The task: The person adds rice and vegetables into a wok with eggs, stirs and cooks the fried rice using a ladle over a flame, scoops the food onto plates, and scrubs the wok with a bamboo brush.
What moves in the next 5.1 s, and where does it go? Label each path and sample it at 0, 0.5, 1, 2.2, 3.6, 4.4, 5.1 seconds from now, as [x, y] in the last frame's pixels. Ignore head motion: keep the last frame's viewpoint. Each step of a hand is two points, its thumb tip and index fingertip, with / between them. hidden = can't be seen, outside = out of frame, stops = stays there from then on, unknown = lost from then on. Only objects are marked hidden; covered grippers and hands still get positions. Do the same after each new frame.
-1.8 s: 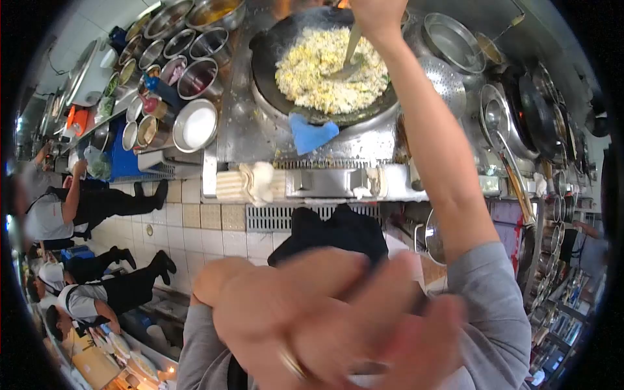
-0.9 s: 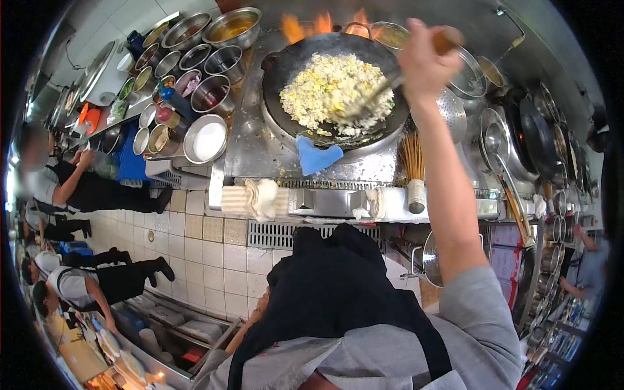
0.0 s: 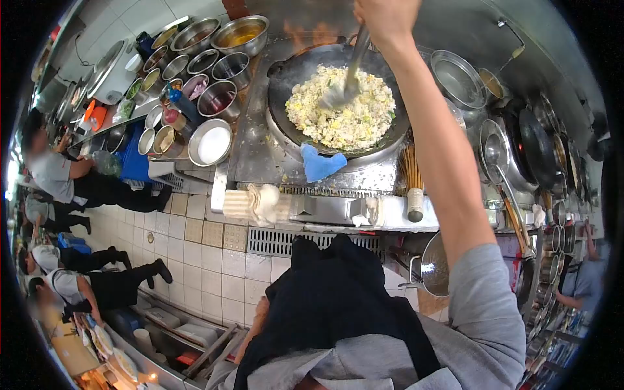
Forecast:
long steel ladle with wooden handle: [356, 58] [327, 66] [373, 70] [399, 73] [402, 45] [374, 85] [365, 95]
black wok of fried rice: [338, 101] [338, 101] [338, 101] [332, 136] [340, 101] [336, 93] [335, 97]
blue cloth: [321, 164] [321, 164] [321, 164] [334, 226] [329, 166] [333, 159] [333, 160]
left hand: [273, 302]/[268, 297] [269, 255]/[266, 246] [304, 215]/[301, 199] [342, 234]/[322, 235] [338, 169]/[322, 170] [335, 164]/[325, 161] [334, 164]/[326, 157]
right hand: outside outside/[311, 9] outside outside/[476, 14] unknown

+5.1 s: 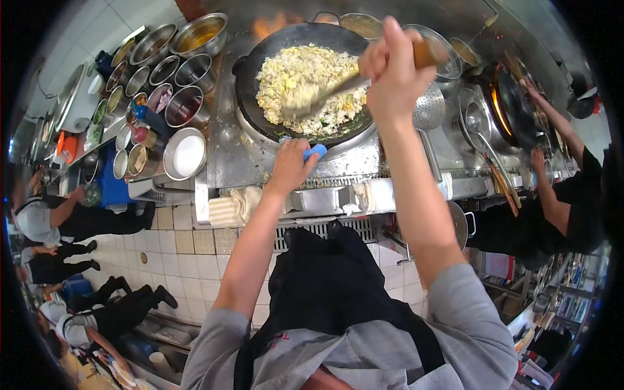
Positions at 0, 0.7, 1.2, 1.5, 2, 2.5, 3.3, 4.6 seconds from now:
long steel ladle with wooden handle: [346, 85] [372, 68] [376, 88] [360, 91] [357, 44] [372, 60] [355, 38] [371, 66]
black wok of fried rice: [307, 86] [312, 88] [312, 88] [312, 88] [312, 88] [312, 88] [312, 88] [317, 119]
blue cloth: [314, 152] [303, 156] [303, 156] [303, 156] [303, 156] [303, 156] [303, 156] [326, 185]
left hand: [316, 156]/[306, 151] [340, 240]/[337, 232] [359, 242]/[355, 223] [363, 238]/[359, 221] [365, 234]/[362, 216] [365, 234]/[364, 211] [344, 193]/[340, 174] [337, 185]/[314, 192]
right hand: [384, 32]/[392, 63] [420, 12]/[426, 33] [430, 40]/[425, 67] [400, 39]/[404, 67] outside outside/[408, 18] outside outside

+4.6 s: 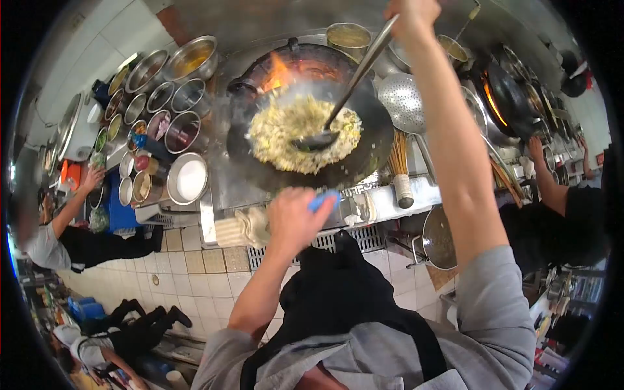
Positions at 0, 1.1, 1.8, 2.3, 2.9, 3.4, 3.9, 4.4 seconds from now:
long steel ladle with wooden handle: [356, 80] [348, 53] [318, 88] [294, 81] [359, 112] [351, 143] [348, 102] [356, 149]
black wok of fried rice: [310, 136] [304, 124] [301, 102] [304, 104] stops
blue cloth: [323, 201] [318, 215] [307, 168] [298, 174] [298, 174] [298, 174] [298, 174] [314, 173]
left hand: [333, 200]/[312, 209] [325, 215]/[307, 222] [307, 171]/[296, 166] [312, 200]/[304, 192] [374, 246]/[369, 231] [376, 245]/[371, 225] [379, 238]/[375, 228] [310, 173]/[302, 170]
right hand: outside outside [357, 21]/[365, 46] [315, 44]/[325, 58] [395, 101]/[404, 114] [377, 182]/[367, 175] [365, 157]/[370, 125] [405, 204]/[398, 174]

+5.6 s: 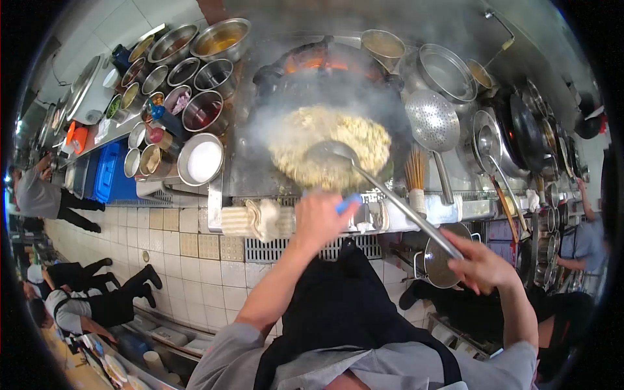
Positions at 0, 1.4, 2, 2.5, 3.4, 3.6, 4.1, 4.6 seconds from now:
long steel ladle with wooden handle: [385, 190] [383, 141] [374, 144] [365, 144] [354, 130] [357, 164] [390, 174] [405, 205]
black wok of fried rice: [330, 138] [333, 100] [332, 103] [332, 103] [332, 104] [330, 105] [335, 117] [337, 143]
blue cloth: [347, 203] [330, 168] [320, 173] [320, 173] [338, 173] [338, 172] [351, 194] [356, 213]
left hand: [355, 204]/[334, 212] [343, 173]/[334, 165] [379, 259]/[377, 238] [377, 249]/[375, 231] [334, 176]/[326, 163] [338, 174]/[328, 174] [357, 204]/[339, 212] [364, 215]/[340, 223]
right hand: [452, 266]/[444, 232] [401, 191]/[401, 172] [402, 204]/[400, 173] [407, 206]/[398, 174] [386, 189]/[379, 156] [401, 229]/[398, 194] [436, 237]/[431, 205] [468, 271]/[455, 236]

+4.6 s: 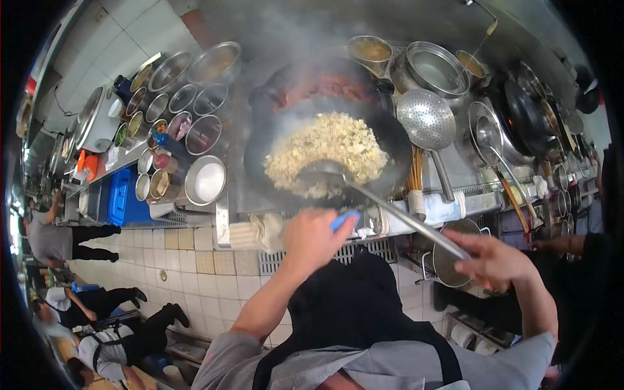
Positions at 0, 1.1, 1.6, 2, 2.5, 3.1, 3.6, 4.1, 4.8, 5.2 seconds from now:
long steel ladle with wooden handle: [390, 208] [365, 154] [346, 127] [383, 135] [395, 132] [339, 130] [339, 139] [379, 202] [377, 172] [409, 132]
black wok of fried rice: [328, 154] [326, 111] [326, 111] [326, 112] [325, 111] [326, 109] [327, 111] [327, 141] [328, 127] [323, 115]
blue cloth: [343, 219] [333, 178] [334, 178] [334, 177] [334, 178] [335, 178] [336, 177] [342, 199] [347, 205] [332, 180]
left hand: [351, 221]/[329, 231] [340, 179]/[325, 185] [340, 180]/[326, 186] [341, 179]/[325, 185] [341, 181]/[326, 187] [341, 179]/[326, 185] [342, 180]/[328, 185] [351, 199]/[334, 208] [353, 209]/[335, 217] [333, 178]/[325, 180]
right hand: [460, 269]/[446, 234] [381, 195]/[378, 180] [359, 172]/[363, 149] [390, 169]/[391, 151] [402, 178]/[404, 158] [361, 177]/[360, 152] [363, 182]/[361, 157] [433, 251]/[426, 221] [427, 228]/[420, 197] [456, 226]/[448, 190]

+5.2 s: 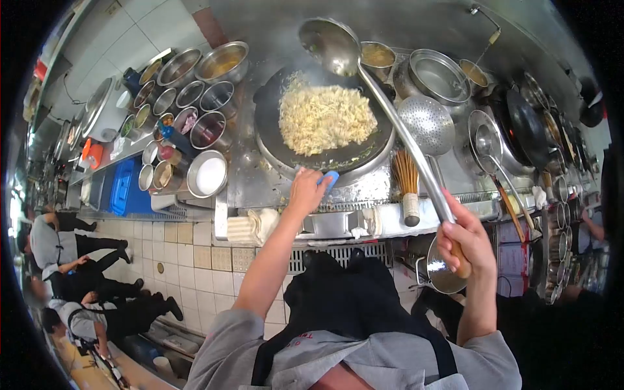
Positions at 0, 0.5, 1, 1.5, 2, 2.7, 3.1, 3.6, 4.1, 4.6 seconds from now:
long steel ladle with wooden handle: [400, 132] [377, 152] [351, 144] [333, 151] [338, 155] [343, 163] [367, 150] [379, 175] [368, 191] [321, 134]
blue cloth: [329, 178] [337, 221] [335, 226] stops
red-capped sauce squeeze bottle: [173, 155] [173, 155] [173, 155] [173, 155] [172, 157] [141, 190] [290, 167] [272, 147] [254, 187] [166, 155]
left hand: [329, 177]/[321, 178] [349, 237]/[344, 221] [319, 250]/[311, 233] [198, 199]/[186, 192] [186, 157]/[174, 158] [147, 183]/[131, 189] [279, 185]/[281, 156] [265, 168]/[260, 140] [254, 208]/[247, 181] [179, 157]/[164, 147]
right hand: [444, 225]/[437, 190] [400, 202]/[394, 184] [377, 195]/[372, 165] [378, 235]/[396, 217] [357, 217]/[371, 196] [367, 227]/[365, 196] [387, 206]/[387, 178] [394, 242]/[402, 215] [398, 253]/[401, 223] [327, 180]/[339, 162]

